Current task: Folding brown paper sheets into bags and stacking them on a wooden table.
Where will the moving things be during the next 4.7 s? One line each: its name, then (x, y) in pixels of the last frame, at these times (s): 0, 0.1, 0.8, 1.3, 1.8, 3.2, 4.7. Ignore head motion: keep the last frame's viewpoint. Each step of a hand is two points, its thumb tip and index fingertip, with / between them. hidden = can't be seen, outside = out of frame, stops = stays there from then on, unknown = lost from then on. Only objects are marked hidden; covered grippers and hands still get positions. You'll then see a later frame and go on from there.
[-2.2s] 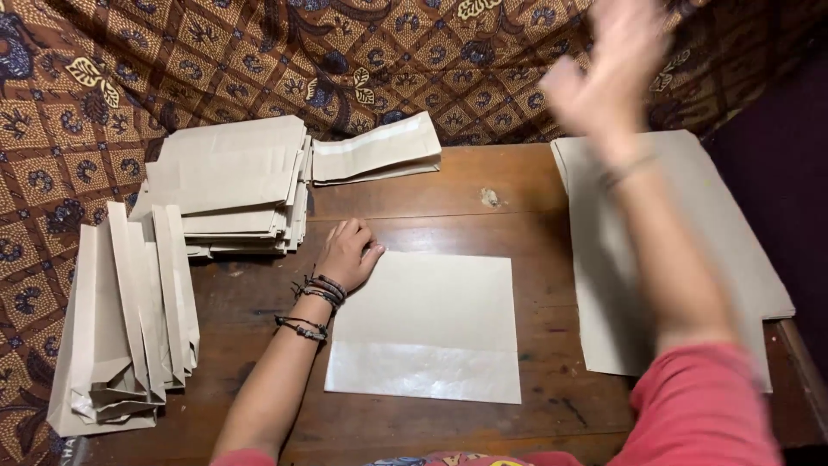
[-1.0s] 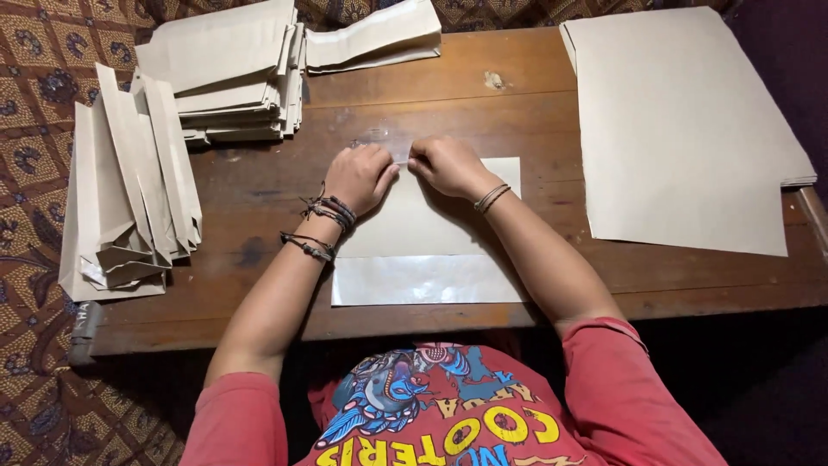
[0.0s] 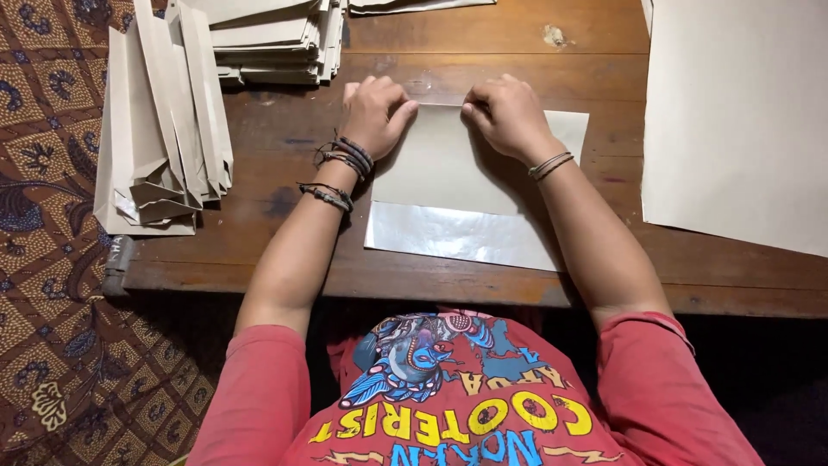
folded brown paper sheet: (474, 183) (476, 180) (499, 161) (491, 177) (489, 185) (502, 160) (512, 178)
left hand: (417, 101)/(404, 114) (416, 100)/(407, 112) (414, 93)/(413, 101) (422, 108)/(421, 110) (429, 111)/(426, 111) (408, 86)/(410, 92) (433, 99)/(433, 104)
right hand: (467, 106)/(470, 111) (468, 104)/(472, 110) (476, 87)/(478, 94) (455, 113)/(460, 113) (447, 114)/(451, 112) (448, 87)/(452, 83) (487, 118)/(485, 90)

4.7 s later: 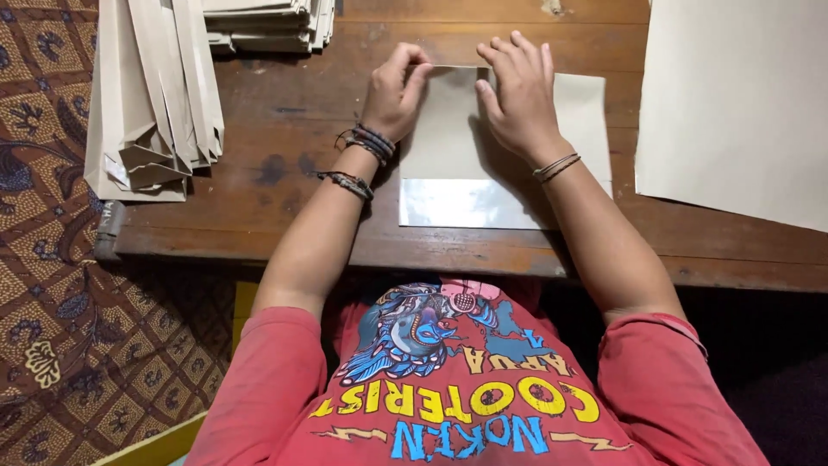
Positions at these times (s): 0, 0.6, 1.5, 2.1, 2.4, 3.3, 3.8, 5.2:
folded brown paper sheet: (505, 146) (500, 135) (480, 104) (489, 104) (489, 98) (489, 103) (491, 110) (489, 110)
left hand: (424, 62)/(425, 67) (407, 52)/(409, 64) (433, 101)/(412, 86) (456, 122)/(444, 75) (456, 121)/(440, 72) (458, 69)/(435, 29) (455, 64)/(439, 21) (422, 56)/(399, 23)
right hand: (480, 82)/(478, 52) (493, 85)/(501, 41) (484, 98)/(503, 86) (492, 100)/(510, 84) (494, 102)/(509, 86) (469, 103)/(492, 63) (470, 109)/(490, 69) (469, 114)/(487, 71)

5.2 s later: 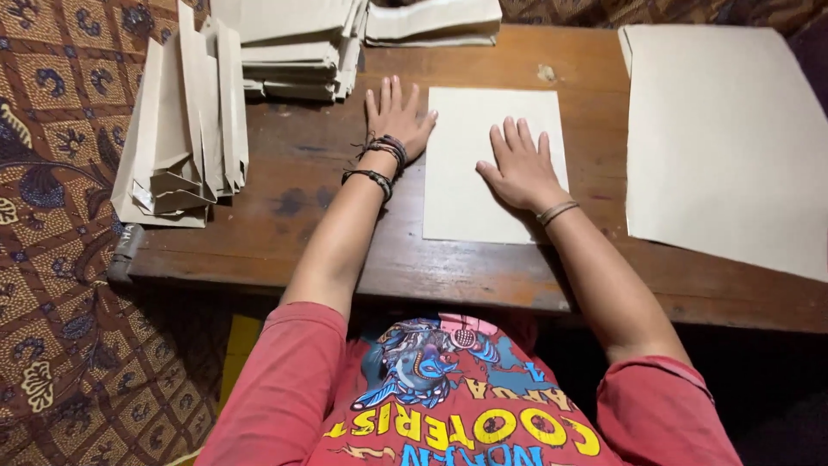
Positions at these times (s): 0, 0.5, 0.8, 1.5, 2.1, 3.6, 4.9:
folded brown paper sheet: (495, 163) (499, 154) (497, 154) (497, 154) (495, 146) (478, 136) (498, 176)
left hand: (436, 115)/(415, 87) (445, 141)/(433, 107) (452, 161)/(447, 120) (439, 146)/(432, 121) (417, 119)/(407, 93) (411, 105)/(409, 115) (435, 124)/(418, 106)
right hand: (477, 166)/(493, 130) (481, 151)/(499, 118) (482, 150)/(498, 117) (548, 133)/(556, 129) (558, 120)/(562, 103) (554, 112)/(550, 114) (549, 137)/(545, 138)

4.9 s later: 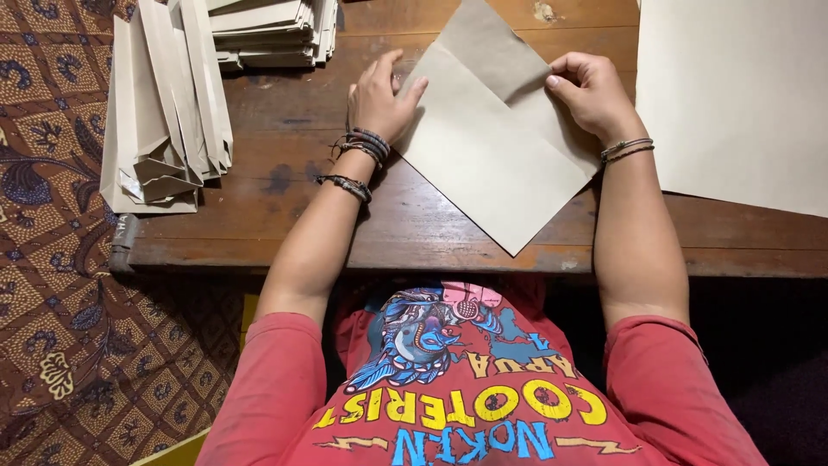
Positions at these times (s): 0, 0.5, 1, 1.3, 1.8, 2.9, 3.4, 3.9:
folded brown paper sheet: (495, 129) (500, 77) (474, 27) (475, 21) (478, 39) (481, 49) (480, 51) (486, 28)
left hand: (424, 78)/(405, 59) (400, 57)/(395, 76) (365, 44)/(364, 66) (364, 43)/(363, 65) (389, 46)/(386, 49) (382, 50)/(370, 73) (381, 55)/(381, 61) (401, 58)/(397, 49)
right hand: (549, 80)/(544, 82) (595, 41)/(617, 11) (567, 46)/(566, 44) (578, 40)/(578, 41) (579, 40)/(578, 54) (576, 49)/(575, 54) (555, 64)/(565, 43) (570, 53)/(577, 38)

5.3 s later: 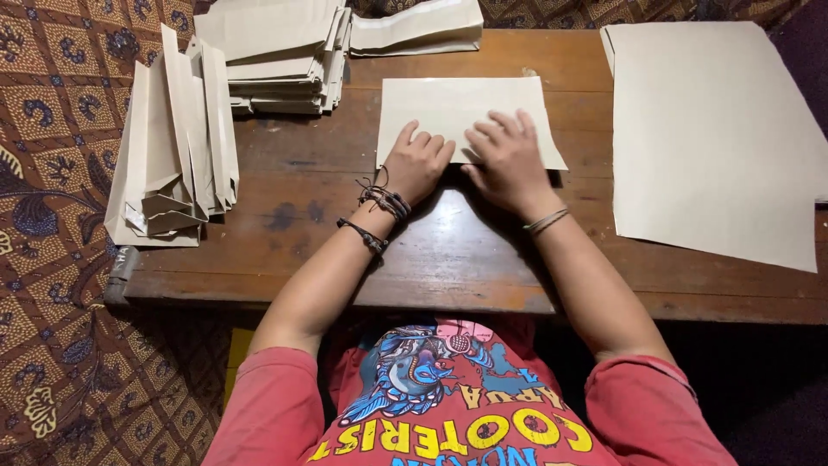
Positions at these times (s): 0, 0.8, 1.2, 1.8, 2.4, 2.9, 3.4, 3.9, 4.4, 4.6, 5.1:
folded brown paper sheet: (467, 122) (472, 118) (461, 119) (482, 115) (496, 115) (511, 119) (521, 124) (529, 127) (527, 127) (521, 126) (517, 123)
left hand: (446, 151)/(449, 147) (452, 157)/(460, 138) (452, 155)/(457, 138) (455, 152)/(453, 141) (454, 146)/(450, 143) (454, 146)/(451, 143) (452, 148)/(451, 144) (451, 145)/(450, 137) (443, 135)/(445, 132) (437, 130)/(438, 127) (423, 119)/(426, 124)
right hand: (464, 163)/(468, 134) (470, 156)/(461, 144) (468, 156)/(460, 146) (471, 152)/(467, 149) (467, 149)/(465, 147) (465, 149)/(464, 147) (462, 150)/(461, 149) (466, 150)/(463, 147) (465, 149)/(465, 145) (468, 145)/(467, 142) (477, 137)/(471, 137)

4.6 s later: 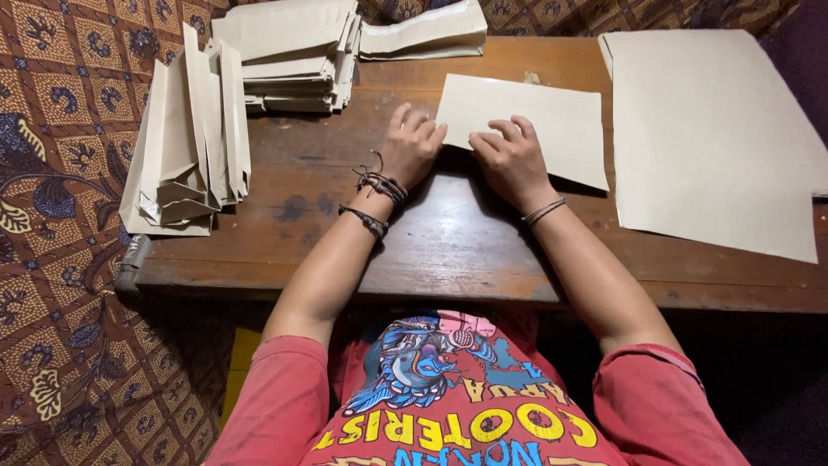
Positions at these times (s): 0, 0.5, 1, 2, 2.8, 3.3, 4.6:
folded brown paper sheet: (523, 126) (519, 122) (505, 119) (478, 119) (471, 118) (468, 118) (439, 98)
left hand: (441, 131)/(442, 128) (429, 119)/(432, 124) (444, 131)/(446, 126) (460, 154)/(458, 145) (460, 153)/(454, 152) (451, 147)/(448, 148) (434, 143)/(432, 146)

